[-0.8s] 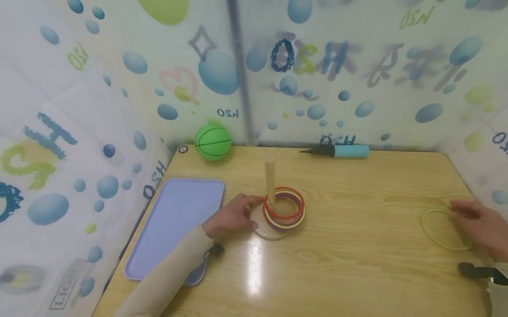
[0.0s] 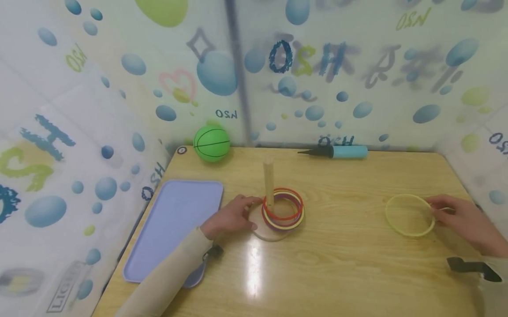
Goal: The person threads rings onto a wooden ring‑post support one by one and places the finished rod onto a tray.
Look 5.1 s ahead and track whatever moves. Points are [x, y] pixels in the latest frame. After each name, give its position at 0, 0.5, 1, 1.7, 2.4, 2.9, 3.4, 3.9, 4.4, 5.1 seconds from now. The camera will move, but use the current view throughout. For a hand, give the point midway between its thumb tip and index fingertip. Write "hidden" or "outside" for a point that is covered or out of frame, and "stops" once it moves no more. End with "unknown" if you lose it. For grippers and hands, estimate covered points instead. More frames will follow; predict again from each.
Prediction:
yellow-green ring: [410, 216] [384, 191] [358, 166] [300, 158] [278, 183] [281, 203] [283, 206] stops
left hand: [255, 214] [255, 214] [255, 214] [255, 214] [256, 214] [255, 214] [255, 214] [255, 214] [247, 213] [186, 199]
right hand: [422, 204] [401, 186] [376, 164] [322, 155] [294, 175] [294, 192] [295, 196] [297, 193] [290, 184] [272, 189]

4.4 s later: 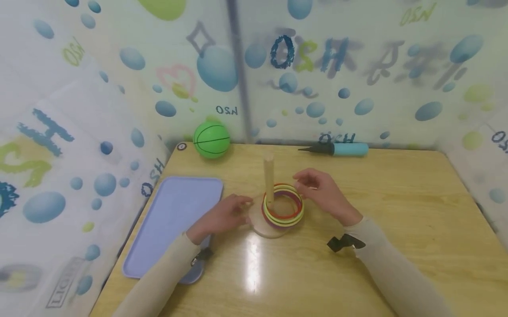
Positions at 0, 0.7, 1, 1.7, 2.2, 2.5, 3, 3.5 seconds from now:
yellow-green ring: [283, 203] [283, 203] [283, 203] [283, 203] [284, 207] [284, 207] [290, 198] [271, 192]
wooden ring post with stacked rings: [271, 204] [271, 204] [271, 204] [270, 206] [271, 206] [272, 205] [281, 196] [262, 188]
lavender plastic tray: [176, 226] [176, 226] [176, 226] [176, 226] [183, 228] [193, 228] [217, 226] [248, 222]
left hand: [246, 210] [185, 196] [161, 201] [147, 217] [150, 219] [159, 220] [182, 214] [212, 209]
right hand: [290, 182] [272, 187] [266, 192] [263, 196] [263, 195] [263, 195] [274, 183] [253, 174]

